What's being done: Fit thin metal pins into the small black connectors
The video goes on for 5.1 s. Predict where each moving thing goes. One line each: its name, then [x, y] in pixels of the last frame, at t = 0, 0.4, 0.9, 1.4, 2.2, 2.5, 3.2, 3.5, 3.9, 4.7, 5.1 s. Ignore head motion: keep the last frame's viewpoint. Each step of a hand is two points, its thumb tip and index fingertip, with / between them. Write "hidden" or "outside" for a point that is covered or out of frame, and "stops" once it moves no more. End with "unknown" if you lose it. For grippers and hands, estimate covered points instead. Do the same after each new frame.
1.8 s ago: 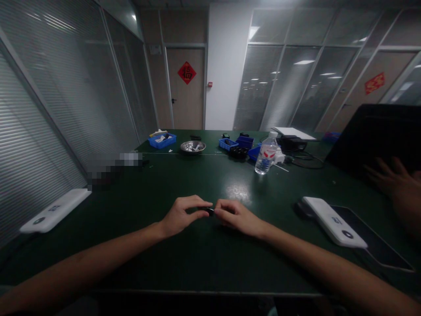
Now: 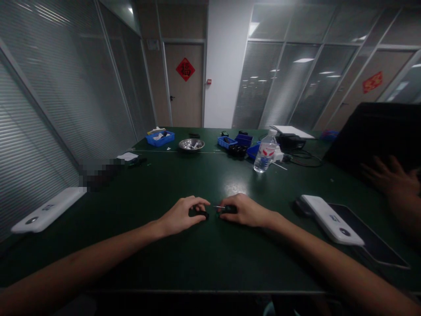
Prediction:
small black-handled screwdriver: [228, 209] [226, 207] [227, 206] stops
small black connector: [200, 212] [200, 212] [200, 213] [205, 217] [139, 179] [138, 179] [139, 179] [139, 177] stops
left hand: [206, 219]/[211, 206] [206, 219]/[211, 207] [206, 220]/[209, 215] [210, 224]/[216, 220] [143, 181]/[147, 177] [139, 180]/[145, 176] [141, 179]/[142, 175] stops
right hand: [224, 218]/[220, 214] [220, 214]/[219, 213] [222, 216]/[220, 211] [220, 205]/[219, 200] [221, 203]/[219, 202] stops

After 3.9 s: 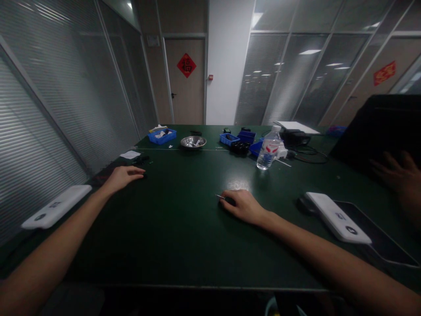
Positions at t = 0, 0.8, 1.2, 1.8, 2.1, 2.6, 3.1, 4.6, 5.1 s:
small black-handled screwdriver: [229, 200] [228, 200] [229, 200] [229, 201] [229, 200] [228, 201] [228, 201] [227, 211] [227, 209]
small black connector: [141, 176] [140, 175] [138, 174] [136, 174] [140, 175] [140, 175] [140, 174] [211, 211] [210, 208]
left hand: [143, 176]/[145, 172] [144, 175]/[144, 170] [141, 175]/[143, 171] [140, 175]/[141, 175] [140, 175]/[142, 176] [141, 175]/[142, 176] [140, 176]/[141, 176] [211, 212]/[217, 211] [213, 210]/[218, 207]
right hand: [223, 203]/[221, 202] [223, 203]/[221, 202] [223, 203]/[221, 202] [223, 204]/[221, 202] [223, 204]/[220, 202] [223, 204]/[221, 202] [223, 204]/[220, 202] [220, 212]/[221, 213] [218, 210]/[219, 211]

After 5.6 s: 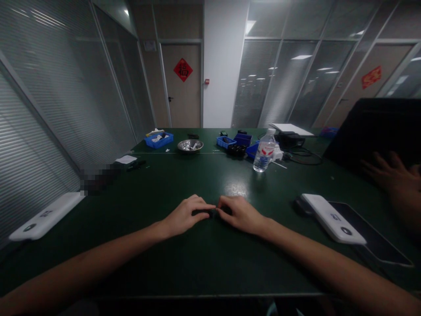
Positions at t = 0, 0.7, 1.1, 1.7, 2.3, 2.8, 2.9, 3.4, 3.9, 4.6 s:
small black connector: [203, 212] [207, 215] [165, 185] [129, 179] stops
left hand: [209, 216]/[219, 207] [211, 220]/[217, 216] [167, 190]/[172, 185] [132, 179]/[135, 176] [131, 178]/[132, 177] [131, 178]/[133, 174] [131, 179]/[133, 174] [131, 178]/[134, 176] [130, 179]/[133, 178] [130, 179]/[131, 181]
right hand: [219, 212]/[219, 212] [224, 205]/[226, 203] [223, 207]/[225, 205] stops

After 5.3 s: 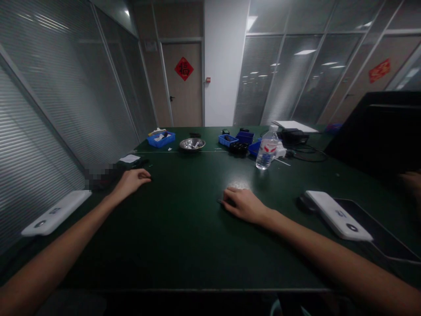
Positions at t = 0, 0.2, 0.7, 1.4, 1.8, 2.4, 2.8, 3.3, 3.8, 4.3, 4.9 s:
small black connector: [145, 178] [188, 191] [209, 206] [206, 202] [204, 201] [206, 202] [204, 196] stops
left hand: [151, 181]/[152, 178] [190, 196]/[192, 191] [214, 212]/[216, 202] [211, 206]/[213, 201] [211, 206]/[212, 200] [212, 208]/[215, 203] [210, 200]/[211, 195] stops

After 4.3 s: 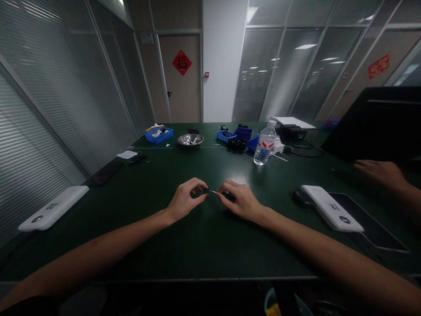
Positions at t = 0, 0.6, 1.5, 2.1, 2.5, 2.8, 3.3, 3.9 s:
small black connector: [200, 190] [201, 192] [201, 191] [203, 191] [203, 197] [202, 197] [203, 196] [205, 201]
left hand: [207, 195]/[208, 190] [209, 197]/[211, 190] [208, 195]/[209, 190] [209, 195]/[210, 190] [208, 202]/[208, 197] [208, 201]/[211, 197] [208, 201]/[213, 196] [211, 204]/[218, 198]

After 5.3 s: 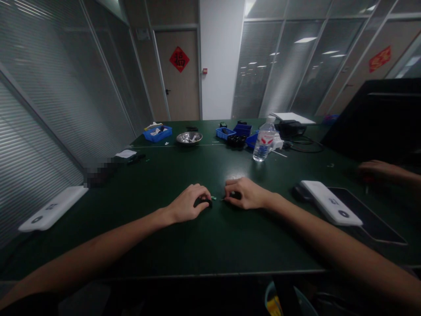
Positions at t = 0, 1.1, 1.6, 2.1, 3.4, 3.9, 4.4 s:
small black-handled screwdriver: [233, 196] [225, 153] [224, 156] stops
small black connector: [203, 201] [206, 202] [192, 193] [125, 171] stops
left hand: [209, 205]/[212, 200] [210, 208]/[216, 203] [195, 197]/[202, 192] [130, 174]/[131, 169] [126, 173]/[128, 169] [126, 172]/[127, 172] [125, 172]/[126, 172]
right hand: [229, 202]/[229, 203] [222, 153]/[224, 154] [220, 157]/[223, 158] stops

